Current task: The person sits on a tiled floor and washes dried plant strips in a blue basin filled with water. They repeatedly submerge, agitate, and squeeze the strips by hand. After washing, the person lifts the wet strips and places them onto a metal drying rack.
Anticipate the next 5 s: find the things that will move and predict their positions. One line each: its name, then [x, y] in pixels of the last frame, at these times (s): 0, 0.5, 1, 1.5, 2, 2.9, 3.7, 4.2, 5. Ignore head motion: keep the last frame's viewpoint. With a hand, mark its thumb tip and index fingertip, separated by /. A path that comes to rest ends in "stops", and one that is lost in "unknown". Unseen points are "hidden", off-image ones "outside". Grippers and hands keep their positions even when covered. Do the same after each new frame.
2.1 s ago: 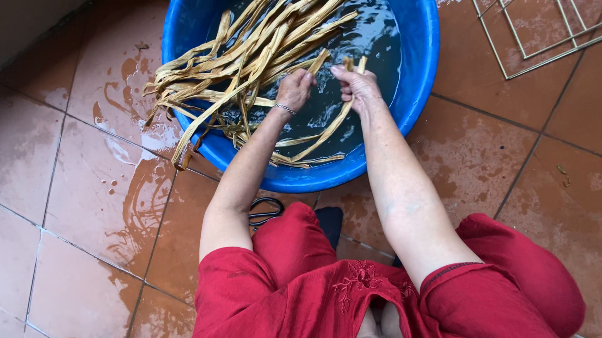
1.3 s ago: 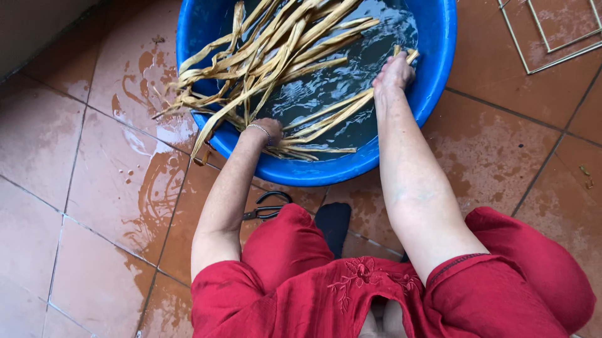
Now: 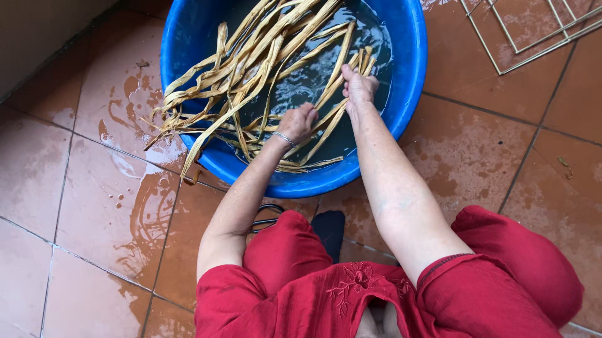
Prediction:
bunch of dried plant strips: [322, 122] [325, 121] [318, 122] [312, 133] [315, 134] [311, 129] [327, 135] [324, 125] [327, 132]
left hand: [315, 112]/[313, 116] [329, 88]/[324, 81] [304, 121]/[308, 116] [315, 90]/[317, 101] [320, 97]/[320, 106] [312, 115]/[308, 116] [304, 82]/[305, 64] [325, 94]/[332, 89] [320, 89]/[324, 103]
right hand: [345, 67]/[351, 71] [342, 69]/[341, 75] [337, 67]/[339, 70] [314, 79]/[323, 70] [332, 61]/[328, 72] [341, 62]/[331, 72] [351, 73]/[346, 83] [337, 66]/[337, 63] [326, 80]/[328, 79]

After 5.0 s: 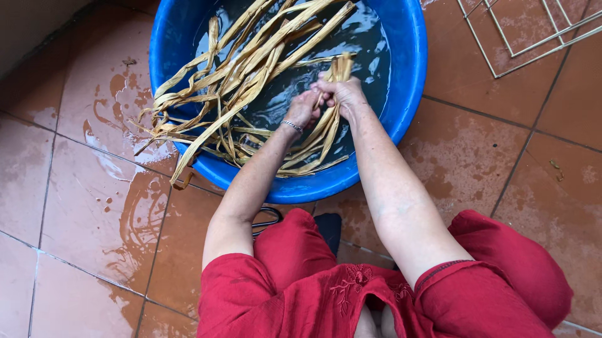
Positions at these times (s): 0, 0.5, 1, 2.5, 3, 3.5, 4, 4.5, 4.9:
bunch of dried plant strips: [323, 131] [326, 131] [321, 130] [319, 128] [312, 122] [310, 122] [323, 130] stops
left hand: [316, 88]/[320, 102] [333, 102]/[331, 112] [287, 67]/[274, 56] [325, 83]/[327, 92] [273, 126]/[270, 135] [274, 131]/[266, 121] [299, 103]/[295, 89] [310, 87]/[309, 89] [325, 104]/[326, 107]
right hand: [322, 79]/[324, 78] [349, 67]/[344, 76] [350, 71]/[350, 78] [326, 78]/[330, 80] [364, 70]/[364, 75] [356, 71]/[354, 75] [358, 63]/[357, 78] [332, 73]/[331, 77] [337, 69]/[337, 73]

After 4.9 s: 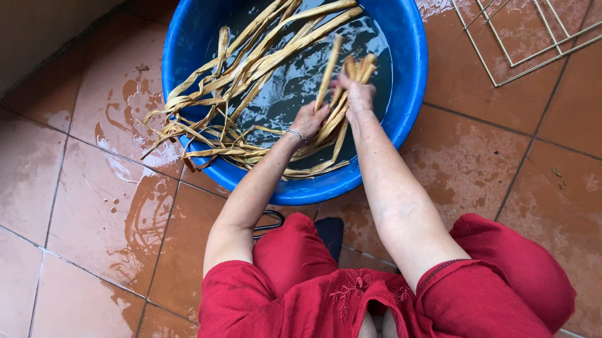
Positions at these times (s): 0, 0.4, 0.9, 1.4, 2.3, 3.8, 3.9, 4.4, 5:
bunch of dried plant strips: [325, 133] [320, 128] [325, 137] [320, 138] [310, 144] [305, 122] [304, 127] [290, 121] [233, 77]
left hand: [328, 107]/[329, 110] [320, 107]/[324, 113] [332, 116]/[334, 116] [323, 119]/[325, 116] [325, 112]/[324, 111] [308, 93]/[308, 86] [315, 84]/[311, 76] [336, 119]/[327, 89] [234, 86]/[228, 69]
right hand: [341, 73]/[341, 77] [345, 73]/[344, 73] [346, 72]/[346, 81] [340, 76]/[341, 76] [336, 73]/[334, 76] [332, 73]/[327, 72] [322, 80]/[318, 72] [349, 54]/[343, 62] [377, 33]/[372, 38]

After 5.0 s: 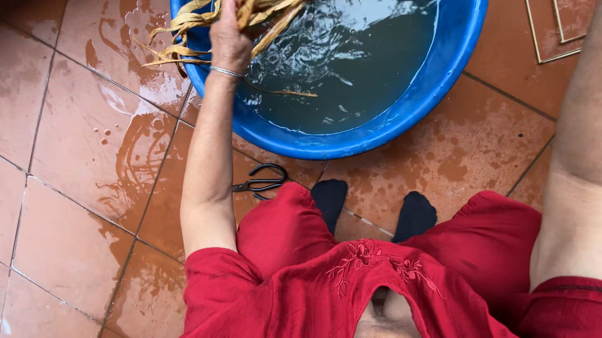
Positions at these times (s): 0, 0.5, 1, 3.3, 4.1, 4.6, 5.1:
bunch of dried plant strips: [246, 11] [350, 62] [303, 85] hidden hidden hidden hidden
bunch of dried plant strips: [196, 21] [196, 21] [196, 21] [196, 21] [196, 21] [196, 21] [308, 36]
left hand: [246, 23]/outside [330, 80]/[315, 13] [362, 67]/[351, 55] [278, 75]/[267, 58] [297, 72]/[277, 43] [297, 32]/outside [305, 49]/[308, 21]

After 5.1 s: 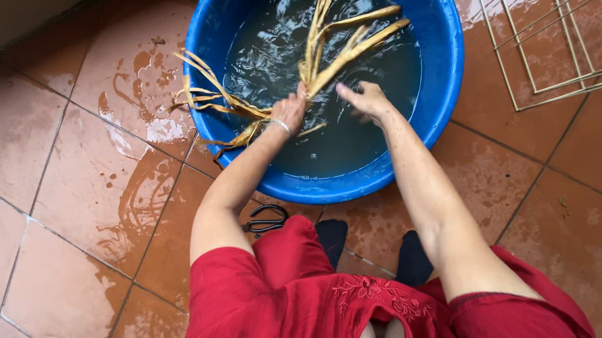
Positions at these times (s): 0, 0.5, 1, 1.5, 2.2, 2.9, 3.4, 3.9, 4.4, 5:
bunch of dried plant strips: [299, 94] [298, 125] [300, 132] [277, 129] [296, 120] [293, 122] [307, 128] [299, 129] [305, 123] [307, 125]
left hand: [298, 104]/[300, 81] [293, 108]/[291, 99] [285, 47]/[287, 56] [361, 53]/[356, 44] [329, 48]/[325, 43] [285, 30]/[281, 29] [295, 31]/[290, 30] [310, 64]/[310, 59] [323, 75]/[325, 70] [326, 76]/[325, 70]
right hand: [341, 88]/[357, 89] [366, 78]/[364, 73] [357, 86]/[362, 82] [339, 88]/[347, 86] [346, 83]/[348, 84] [354, 77]/[356, 79] [314, 100]/[322, 93] [334, 81]/[339, 73] [347, 69]/[348, 61] [341, 72]/[344, 63]

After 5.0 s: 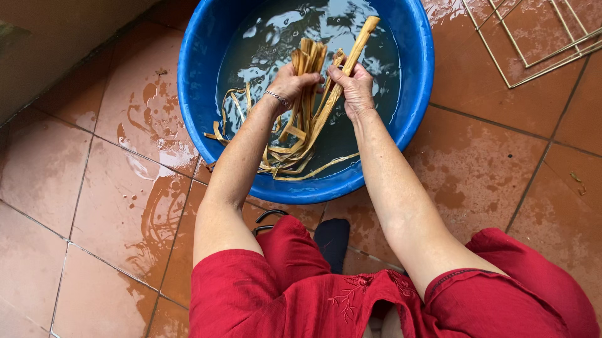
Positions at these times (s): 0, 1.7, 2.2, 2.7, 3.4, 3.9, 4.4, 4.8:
bunch of dried plant strips: [301, 127] hidden [279, 83] [279, 69] [274, 56] [282, 54] [280, 50] [284, 70]
right hand: [332, 69]/[334, 60] [377, 41]/[373, 45] [347, 114]/[340, 94] [336, 90]/[338, 84] [331, 61]/[343, 47] [330, 60]/[342, 44] [372, 54]/[352, 56] [378, 48]/[368, 47]

